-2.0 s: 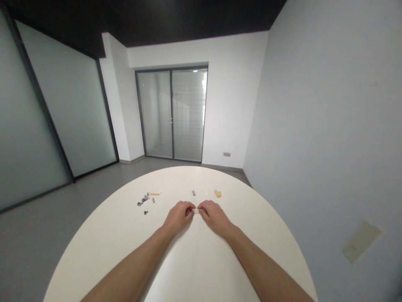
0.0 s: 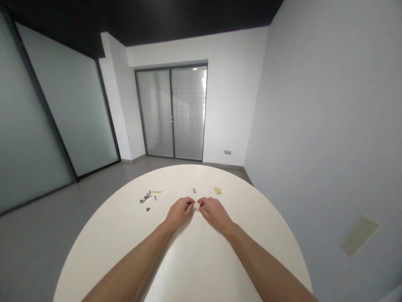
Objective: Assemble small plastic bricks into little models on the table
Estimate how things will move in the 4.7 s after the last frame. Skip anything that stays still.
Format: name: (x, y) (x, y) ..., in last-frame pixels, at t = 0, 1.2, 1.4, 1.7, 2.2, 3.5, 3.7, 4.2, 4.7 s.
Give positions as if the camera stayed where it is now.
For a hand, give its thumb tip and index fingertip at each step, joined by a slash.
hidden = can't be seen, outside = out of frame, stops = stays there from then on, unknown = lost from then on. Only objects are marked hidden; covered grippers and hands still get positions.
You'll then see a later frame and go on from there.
left hand: (193, 204)/(196, 205) (198, 203)/(199, 202) (198, 201)/(198, 202) (197, 202)/(197, 203) (200, 202)/(197, 202) (196, 201)/(196, 200) (195, 200)/(195, 197) (197, 202)/(197, 199) (197, 202)/(197, 200)

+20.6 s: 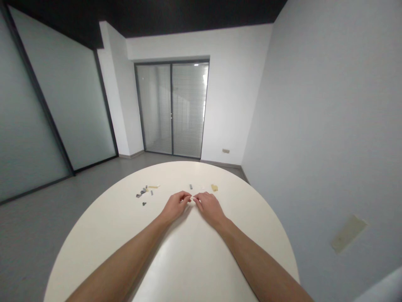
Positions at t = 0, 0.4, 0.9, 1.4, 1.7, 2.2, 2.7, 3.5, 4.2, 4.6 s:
small white brick model: (192, 198) (191, 198) (191, 198) (191, 197) (191, 197) (192, 198) (192, 199) (191, 200) (186, 203) (185, 203)
right hand: (194, 200)/(195, 200) (195, 199)/(194, 199) (196, 202)/(194, 198) (196, 201)/(195, 197) (195, 201)/(194, 198) (196, 201)/(195, 197) (195, 201)/(194, 197) (194, 202)/(191, 197) (199, 201)/(198, 202) (204, 195)/(202, 197)

